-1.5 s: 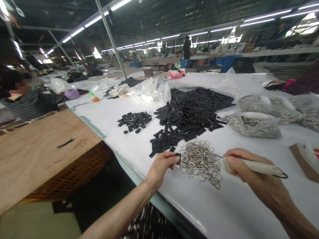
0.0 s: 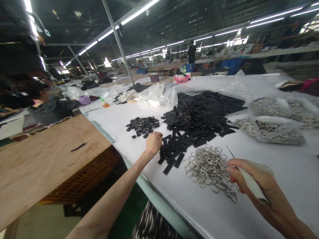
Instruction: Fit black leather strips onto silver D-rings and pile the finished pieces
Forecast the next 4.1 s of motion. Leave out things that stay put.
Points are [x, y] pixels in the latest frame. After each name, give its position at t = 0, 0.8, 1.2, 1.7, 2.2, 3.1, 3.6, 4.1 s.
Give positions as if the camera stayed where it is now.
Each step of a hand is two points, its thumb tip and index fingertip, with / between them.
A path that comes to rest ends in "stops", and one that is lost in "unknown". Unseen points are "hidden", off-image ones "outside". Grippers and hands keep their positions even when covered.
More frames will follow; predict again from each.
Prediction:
white needle-tip glue applicator: [250, 182] [259, 182] [276, 178] [268, 179] [250, 175] [239, 210] [251, 180] [240, 181]
black leather strip: hidden [179, 141] [214, 162] [232, 179] [205, 182] [205, 182] [215, 191] [214, 184]
left hand: [162, 138]/[163, 137] [180, 143]/[177, 142] [215, 165]/[213, 161] [232, 177]/[228, 177] [208, 179]/[206, 182] [209, 183]/[211, 184] [216, 191]/[223, 196] [213, 187]/[220, 196]
right hand: [230, 172]/[228, 170] [235, 169]/[232, 170] [247, 165]/[248, 164] [244, 169]/[248, 167] [235, 172]/[237, 173] [241, 198]/[231, 198] [229, 173]/[235, 175] [225, 177]/[228, 177]

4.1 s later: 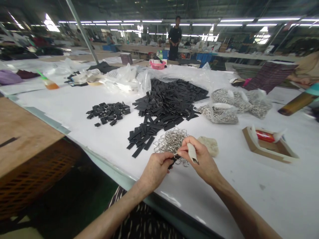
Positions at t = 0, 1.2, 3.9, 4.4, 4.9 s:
white needle-tip glue applicator: [192, 152] [181, 171] hidden hidden [184, 155]
black leather strip: [174, 159] [169, 149] hidden hidden [175, 148]
silver D-ring: [176, 155] [169, 153] hidden hidden hidden
left hand: [173, 162]/[178, 167] [169, 156]/[166, 150] unknown
right hand: [182, 151]/[184, 151] [175, 161]/[172, 166] unknown

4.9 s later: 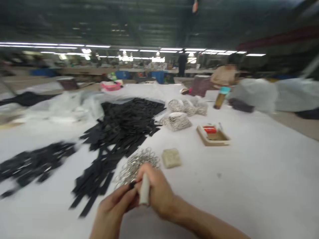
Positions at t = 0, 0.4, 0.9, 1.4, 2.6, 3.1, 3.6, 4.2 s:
white needle-tip glue applicator: [145, 188] [150, 189] [150, 190] [149, 190] [170, 163] [174, 160] [189, 147] [183, 144]
black leather strip: [133, 185] [130, 192] [131, 192] [130, 193] [130, 197] [130, 198] [134, 193] [144, 186]
left hand: [140, 193]/[139, 191] [136, 193]/[137, 196] [136, 194]/[134, 196] [135, 195]/[137, 196] [134, 194]/[137, 197] [134, 195]/[136, 198] [137, 193]/[138, 196] [148, 185]/[148, 188]
right hand: [140, 189]/[139, 185] [138, 190]/[141, 186] [138, 191]/[140, 186] [137, 192]/[139, 188] [156, 161]/[156, 162] [161, 159]/[160, 159] [170, 151]/[173, 149] [172, 149]/[174, 154]

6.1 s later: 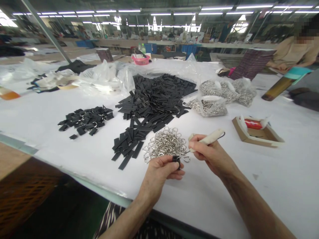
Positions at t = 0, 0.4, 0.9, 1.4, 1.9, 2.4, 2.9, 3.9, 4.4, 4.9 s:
white needle-tip glue applicator: [209, 139] [205, 140] [223, 137] [188, 172] [189, 170] [187, 169] [185, 174] [188, 173] [184, 170] [175, 173]
black leather strip: [176, 162] [176, 164] [173, 169] [165, 166] [165, 165] [164, 166] [164, 167] hidden hidden hidden
black leather strip: hidden hidden hidden hidden hidden hidden hidden hidden [121, 140] [122, 151]
left hand: [180, 163]/[182, 164] [180, 165]/[182, 167] [176, 167]/[179, 173] [168, 165]/[172, 166] [168, 165]/[172, 167] [168, 166]/[173, 169] [165, 170]/[169, 170] [116, 154]/[117, 151] [122, 139]/[119, 140] [126, 149]/[123, 153]
right hand: [189, 144]/[195, 151] [186, 147]/[191, 153] [202, 135]/[202, 139] [172, 166]/[172, 165] [173, 165]/[171, 165] [172, 165]/[173, 165] [170, 166]/[172, 170] [171, 163]/[175, 165] [172, 160]/[175, 161] [168, 165]/[165, 165]

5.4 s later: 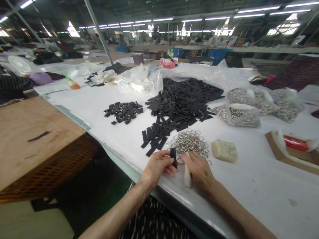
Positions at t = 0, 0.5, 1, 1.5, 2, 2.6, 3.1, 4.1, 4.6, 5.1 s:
white needle-tip glue applicator: [188, 173] [205, 159] [211, 160] [208, 161] [206, 168] [201, 173] [201, 175] [202, 173] [192, 185] [203, 167]
black leather strip: [173, 158] [177, 151] [184, 160] [180, 162] [187, 167] [185, 168] [184, 165] [184, 166] [176, 161] [183, 158]
silver D-ring: hidden hidden [196, 151] [193, 152] [189, 155] [187, 155] [185, 154] [186, 164] [178, 163] [185, 163]
left hand: [176, 159]/[175, 158] [182, 157]/[182, 159] [186, 159]/[192, 162] [185, 160]/[186, 163] [190, 168]/[191, 170] [185, 166]/[186, 155] [185, 163]/[184, 151] [187, 160]/[188, 164] [178, 157]/[177, 159] [188, 163]/[192, 162]
right hand: [185, 161]/[182, 165] [194, 152]/[196, 153] [199, 151]/[200, 154] [197, 153]/[198, 156] [196, 158]/[192, 156] [195, 160]/[193, 162] [194, 161]/[192, 161] [191, 161]/[190, 160] [185, 168]/[182, 174] [190, 161]/[194, 159]

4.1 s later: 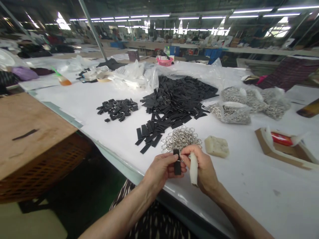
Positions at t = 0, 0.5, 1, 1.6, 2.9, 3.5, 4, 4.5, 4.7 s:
white needle-tip glue applicator: [194, 168] [183, 180] [195, 163] [194, 161] [195, 163] [194, 165] [202, 157] [254, 142] [250, 143]
black leather strip: [177, 162] [169, 157] [176, 154] [175, 154] [176, 157] [176, 158] [174, 158] [180, 154] [186, 152]
silver D-ring: [179, 160] [171, 160] [177, 159] hidden hidden hidden [175, 165] [182, 160] hidden
left hand: [179, 156]/[180, 160] [171, 153]/[170, 156] [180, 159]/[184, 158] [177, 158]/[182, 160] [181, 159]/[184, 161] [180, 160]/[183, 163] [179, 159]/[179, 162] [184, 153]/[183, 157] [189, 152]/[189, 155]
right hand: [184, 157]/[183, 156] [177, 164]/[174, 170] [183, 157]/[186, 155] [181, 157]/[185, 154] [183, 159]/[186, 157] [182, 159]/[185, 157] [188, 151]/[192, 153] [227, 133]/[228, 141] [227, 137]/[229, 142]

